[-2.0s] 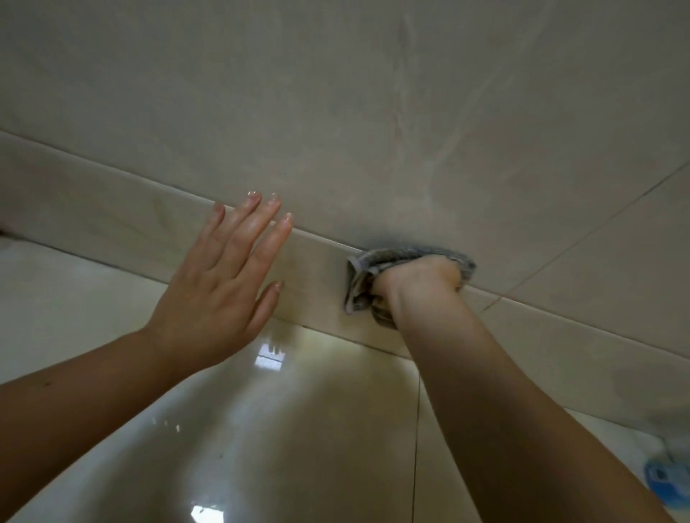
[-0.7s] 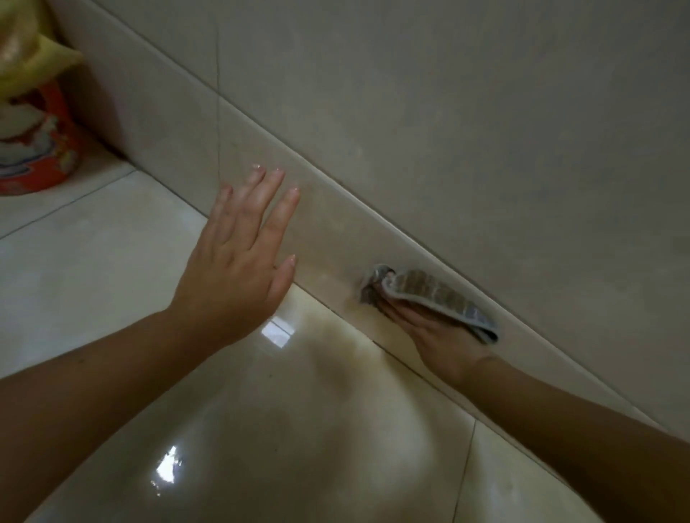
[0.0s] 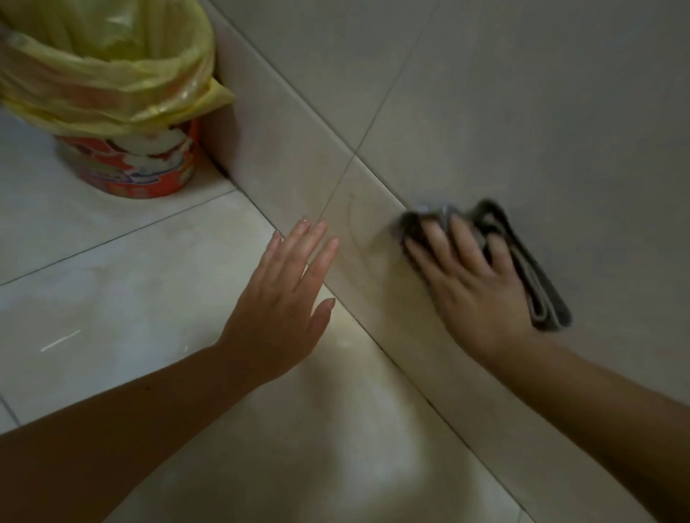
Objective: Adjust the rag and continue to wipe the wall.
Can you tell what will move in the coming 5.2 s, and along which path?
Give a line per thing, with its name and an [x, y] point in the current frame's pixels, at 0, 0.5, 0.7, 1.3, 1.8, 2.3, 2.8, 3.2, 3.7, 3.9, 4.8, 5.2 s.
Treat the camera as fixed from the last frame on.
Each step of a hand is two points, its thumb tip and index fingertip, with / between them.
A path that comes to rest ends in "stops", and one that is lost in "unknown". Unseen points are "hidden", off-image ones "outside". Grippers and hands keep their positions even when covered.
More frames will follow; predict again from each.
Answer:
gray striped rag: [491, 253] [439, 247] [357, 175] [299, 151] [286, 83] [308, 218] [280, 158] [273, 156] [320, 191] [314, 234] [434, 327] [395, 329]
left hand: [324, 294]/[327, 239] [284, 275]/[279, 219] [273, 261]/[267, 203] [229, 233]/[221, 182] [214, 225]/[203, 178] [191, 234]/[179, 191] [204, 229]/[192, 181] [198, 227]/[184, 180] [214, 240]/[204, 194] [227, 245]/[218, 199] [279, 277]/[280, 229] [318, 303]/[322, 255]
right hand: [447, 270]/[423, 225] [404, 262]/[382, 221] [330, 211]/[307, 166] [278, 188]/[252, 150] [256, 115]/[231, 62] [298, 233]/[270, 209] [262, 185]/[241, 159] [252, 189]/[229, 155] [302, 222]/[275, 186] [309, 265]/[285, 236] [429, 346]/[396, 308] [384, 347]/[361, 313]

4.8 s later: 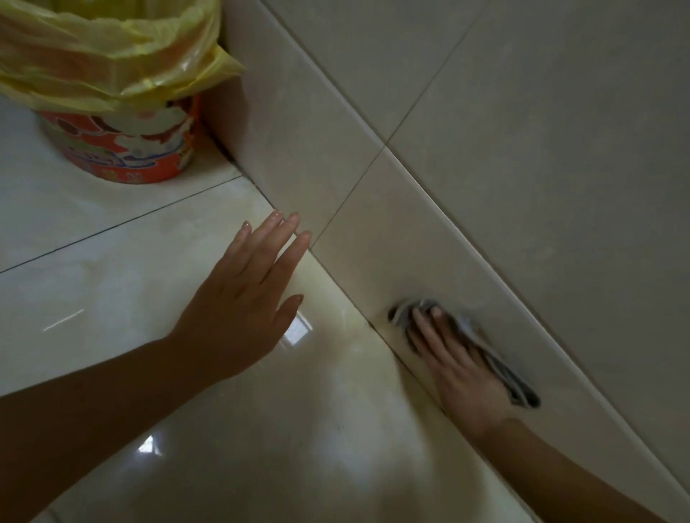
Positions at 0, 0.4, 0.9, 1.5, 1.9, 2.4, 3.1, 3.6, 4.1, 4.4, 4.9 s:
gray striped rag: [461, 343] [414, 337] [448, 336] [489, 370] [550, 473] [504, 441] [490, 497] [527, 498] [438, 388] [482, 325] [444, 268]
left hand: [294, 287]/[296, 231] [338, 319]/[343, 263] [398, 351]/[418, 296] [441, 383]/[464, 326] [441, 399]/[469, 345] [449, 417]/[476, 365] [494, 432]/[483, 426] [487, 453]/[514, 450] [372, 362]/[395, 331] [369, 339]/[386, 292] [364, 307]/[362, 248]
right hand: [455, 363]/[420, 320] [401, 356]/[378, 319] [437, 360]/[410, 320] [470, 390]/[447, 347] [538, 487]/[512, 437] [490, 453]/[464, 412] [538, 473]/[490, 453] [528, 491]/[531, 488] [435, 410]/[438, 393] [479, 348]/[479, 327] [434, 291]/[430, 260]

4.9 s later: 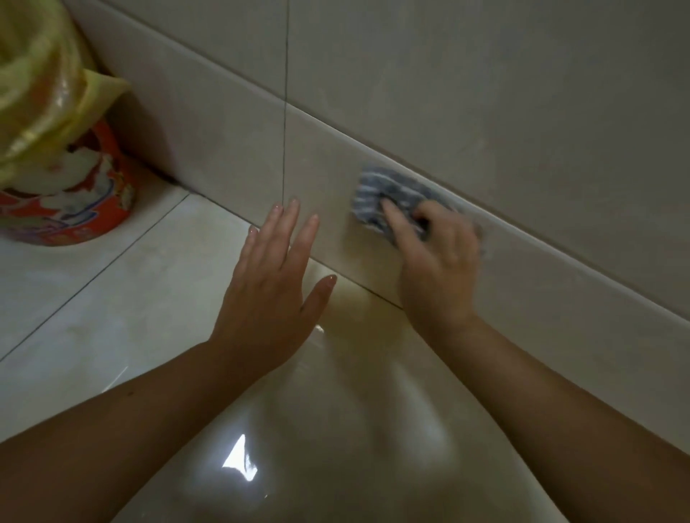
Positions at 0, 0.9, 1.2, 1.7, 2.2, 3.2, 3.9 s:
gray striped rag: [399, 205] [351, 271] [446, 325] [576, 328] [668, 396] outside outside
left hand: [329, 272]/[308, 216] [319, 284]/[296, 230] [385, 310]/[368, 250] [497, 335]/[483, 264] [536, 375]/[530, 303] outside outside
right hand: [398, 232]/[382, 202] [347, 293]/[341, 279] [455, 353]/[438, 332] [591, 350]/[581, 319] [681, 414]/[687, 389] outside outside

